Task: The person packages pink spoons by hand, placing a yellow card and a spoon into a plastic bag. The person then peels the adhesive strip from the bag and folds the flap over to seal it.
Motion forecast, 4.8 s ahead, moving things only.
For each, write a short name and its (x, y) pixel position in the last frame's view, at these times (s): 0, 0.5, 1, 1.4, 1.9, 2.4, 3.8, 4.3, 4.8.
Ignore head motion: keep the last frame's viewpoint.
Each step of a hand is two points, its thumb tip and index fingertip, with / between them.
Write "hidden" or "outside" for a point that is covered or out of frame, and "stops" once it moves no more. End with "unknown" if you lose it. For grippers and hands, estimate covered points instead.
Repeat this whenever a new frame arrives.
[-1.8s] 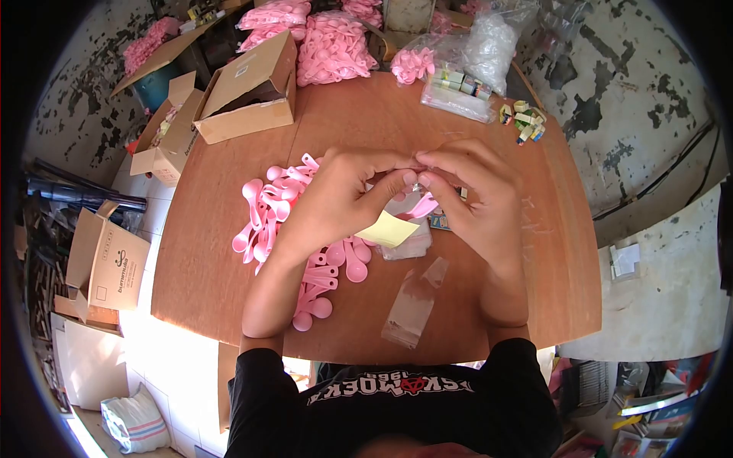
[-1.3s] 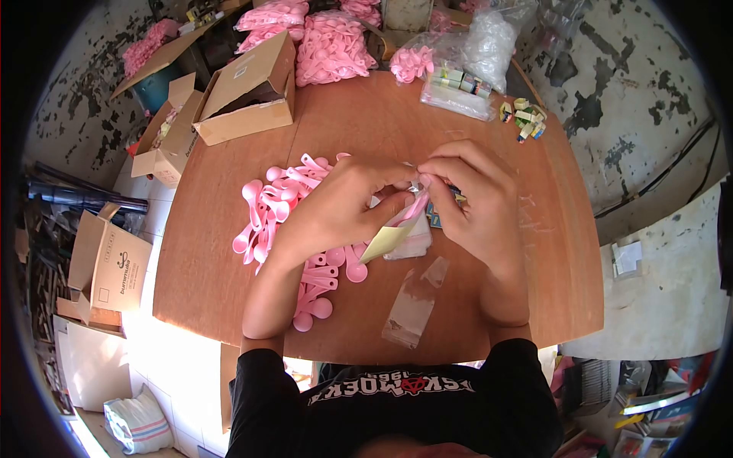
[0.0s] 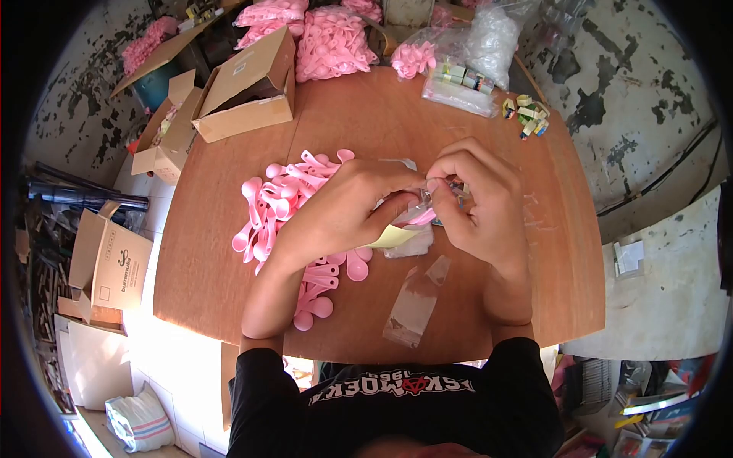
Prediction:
clear packet with pink spoon and yellow card: (405, 223) (410, 222) (409, 216) (404, 221) (407, 221) (421, 226) (426, 211) (430, 207) (425, 184)
thin clear adhesive backing strip: hidden hidden hidden hidden hidden hidden hidden (475, 175) (476, 145)
left hand: (410, 203)/(420, 188) (408, 205)/(427, 189) (399, 195)/(427, 163) (397, 193)/(425, 159) (403, 201)/(431, 169) (417, 212)/(446, 180) (412, 197)/(434, 160) (423, 191)/(431, 130) (408, 161)/(394, 101)
right hand: (437, 182)/(444, 180) (444, 182)/(447, 182) (550, 150)/(544, 152) (576, 160)/(573, 152) (507, 149)/(502, 130) (507, 163)/(501, 135) (462, 190)/(458, 162) (480, 171)/(485, 137) (468, 159)/(465, 122)

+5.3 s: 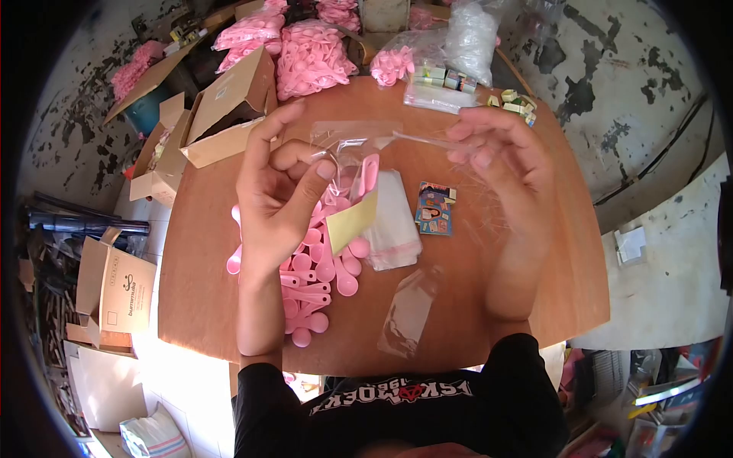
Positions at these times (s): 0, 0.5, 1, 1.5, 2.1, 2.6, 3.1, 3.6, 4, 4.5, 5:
clear packet with pink spoon and yellow card: (352, 197) (354, 237) (359, 267) (350, 292) (359, 283) (387, 272) (395, 261) (410, 245) (408, 242) (406, 259) (391, 270)
thin clear adhesive backing strip: (433, 141) (495, 191) (428, 196) hidden hidden hidden hidden hidden hidden hidden hidden
left hand: (328, 169)/(298, 107) (340, 203)/(327, 135) (343, 235)/(334, 163) (341, 254)/(337, 185) (355, 251)/(359, 182) (379, 247)/(386, 180) (383, 237)/(390, 169) (387, 228)/(390, 210) (388, 226)/(391, 214) (387, 228)/(397, 218) (386, 233)/(399, 224)
right hand: (473, 151)/(462, 116) (484, 206)/(485, 150) (444, 207)/(438, 187) (516, 248)/(522, 243) (540, 197)/(540, 191) (430, 250)/(419, 214) (428, 242)/(420, 227) (449, 230)/(441, 213) (444, 236)/(441, 219) (450, 240)/(446, 229) (438, 239)/(430, 228)

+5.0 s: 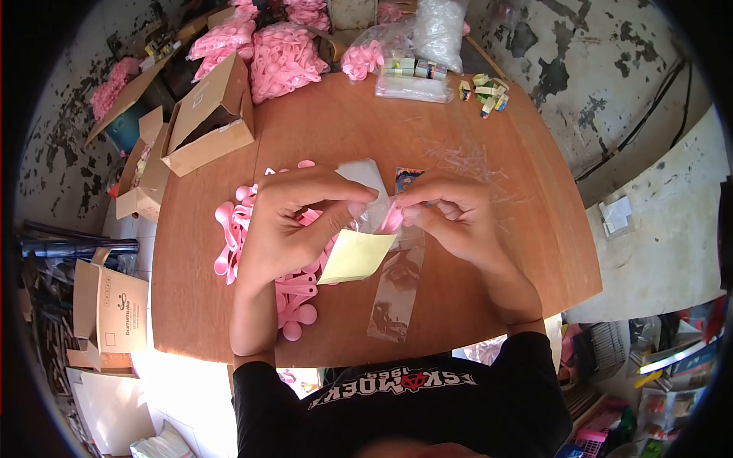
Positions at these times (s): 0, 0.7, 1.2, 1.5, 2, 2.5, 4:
clear packet with pink spoon and yellow card: (364, 243) (352, 222) (371, 206) (374, 204) (377, 210) (362, 216) hidden
left hand: (355, 207)/(366, 196) (367, 189)/(364, 142) (364, 212)/(372, 153) (365, 208)/(368, 153) (366, 200)/(370, 158) (352, 178)/(361, 163) (184, 409)/(171, 393)
right hand: (408, 211)/(399, 199) (382, 195)/(376, 186) (407, 177)/(402, 166) (425, 166)/(412, 159) (412, 179)/(406, 167) (413, 186)/(401, 179) (487, 194)/(497, 152)

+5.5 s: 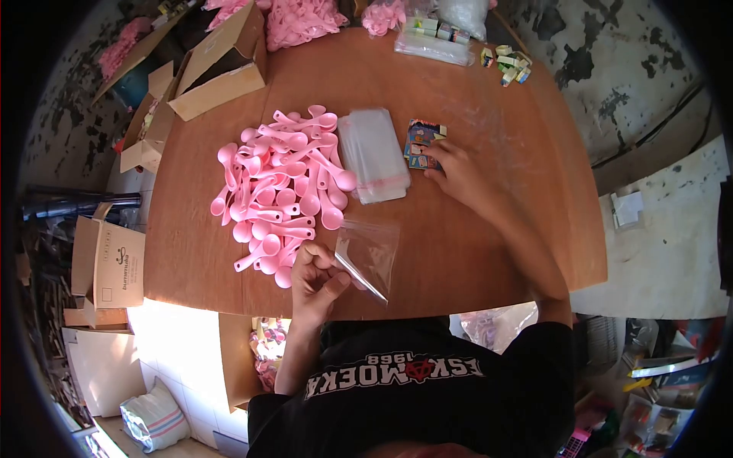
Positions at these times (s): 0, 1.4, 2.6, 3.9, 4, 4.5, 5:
clear plastic bag: (366, 259) (372, 239) (377, 253) (367, 268) (367, 267) (369, 259) (400, 260)
yellow card with printed blue front: (425, 145) (389, 195) (394, 206) (378, 252) (377, 255) (378, 268) (357, 289)
left hand: (343, 274)/(329, 259) (356, 247)/(361, 231) (365, 258)/(363, 233) (373, 258)/(377, 245) (373, 260)/(377, 244) (375, 247)/(374, 228) (419, 273)/(421, 235)
right hand: (430, 170)/(428, 151) (438, 184)/(429, 177) (437, 192)/(433, 190) (388, 235)/(384, 224) (385, 241)/(383, 233) (393, 257)/(390, 246) (410, 274)/(397, 264)

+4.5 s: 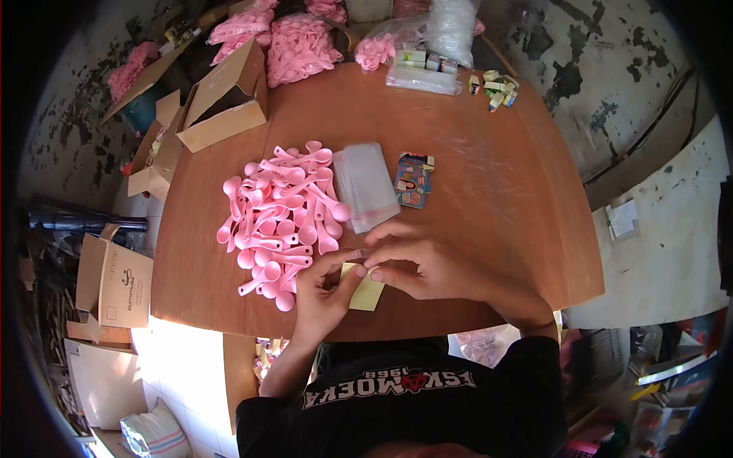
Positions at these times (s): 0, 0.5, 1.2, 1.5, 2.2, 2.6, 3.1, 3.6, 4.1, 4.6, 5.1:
clear plastic bag: (361, 283) (384, 287) (335, 305) (331, 307) (334, 308) (335, 308) (331, 221) (339, 172) (315, 160) (321, 158) (326, 159)
yellow card with printed blue front: (363, 287) (349, 308) (335, 328) (331, 329) (335, 331) (336, 332) (326, 258) (325, 216) (302, 202) (306, 195) (309, 194)
pink plastic spoon: hidden hidden hidden hidden hidden (257, 206) (403, 161) (452, 123) (419, 141) (400, 142) (381, 130)
left hand: (362, 270)/(361, 253) (401, 292)/(398, 257) (346, 307)/(324, 275) (341, 308)/(320, 277) (346, 310)/(327, 278) (346, 311)/(327, 279) (348, 232)/(326, 171) (355, 192)/(341, 119) (333, 177)/(315, 109) (333, 177)/(325, 114) (335, 179)/(337, 121)
right hand: (376, 278)/(374, 268) (396, 294)/(383, 285) (262, 210)/(253, 209) (232, 212)/(223, 214) (238, 206)/(235, 201) (259, 186)/(261, 174) (453, 128)/(477, 93) (501, 100)/(520, 80) (430, 107)/(426, 82) (400, 121)/(375, 121) (357, 137)/(356, 124)

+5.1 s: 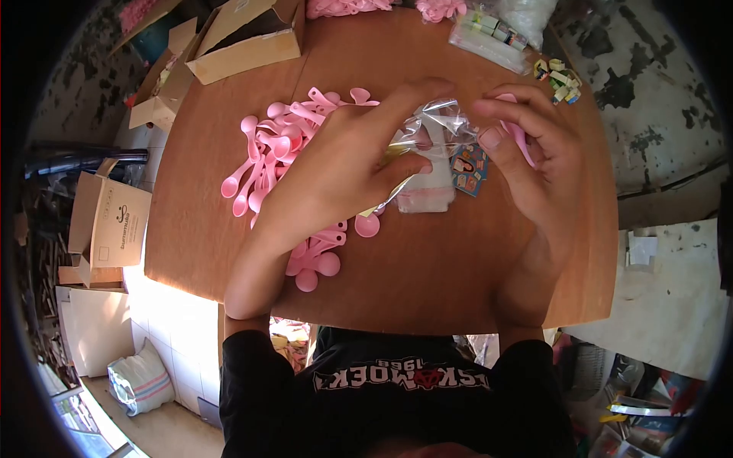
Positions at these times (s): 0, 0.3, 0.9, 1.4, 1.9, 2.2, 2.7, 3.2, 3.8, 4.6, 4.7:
clear plastic bag: (418, 140) (434, 142) (433, 139) (432, 159) (409, 126) (420, 129) (431, 164) (416, 136) (417, 156) (418, 174) (422, 171)
yellow card with printed blue front: (384, 183) hidden hidden hidden (369, 176) (380, 179) (379, 194) (373, 179) (378, 191) (382, 204) (386, 200)
pink plastic spoon: (515, 131) (507, 131) (500, 135) (509, 152) (558, 131) (532, 183) (537, 171) (546, 123) (489, 127) (476, 140) (468, 142)
left hand: (422, 168)/(449, 91) (400, 171)/(442, 109) (394, 163)/(434, 106) (399, 179)/(446, 123) (401, 156)/(430, 81) (411, 159)/(436, 82) (408, 196)/(454, 121) (403, 167)/(435, 89) (427, 185)/(458, 99) (436, 194)/(466, 104) (439, 193)/(470, 100)
right hand: (480, 127)/(479, 106) (474, 126)/(470, 116) (467, 130)/(463, 121) (468, 152)/(470, 146) (576, 114)/(574, 88) (517, 122)/(502, 111) (497, 130)/(494, 127) (587, 116)/(591, 77) (513, 120)/(536, 78) (519, 119)/(531, 103) (510, 121)/(520, 108)

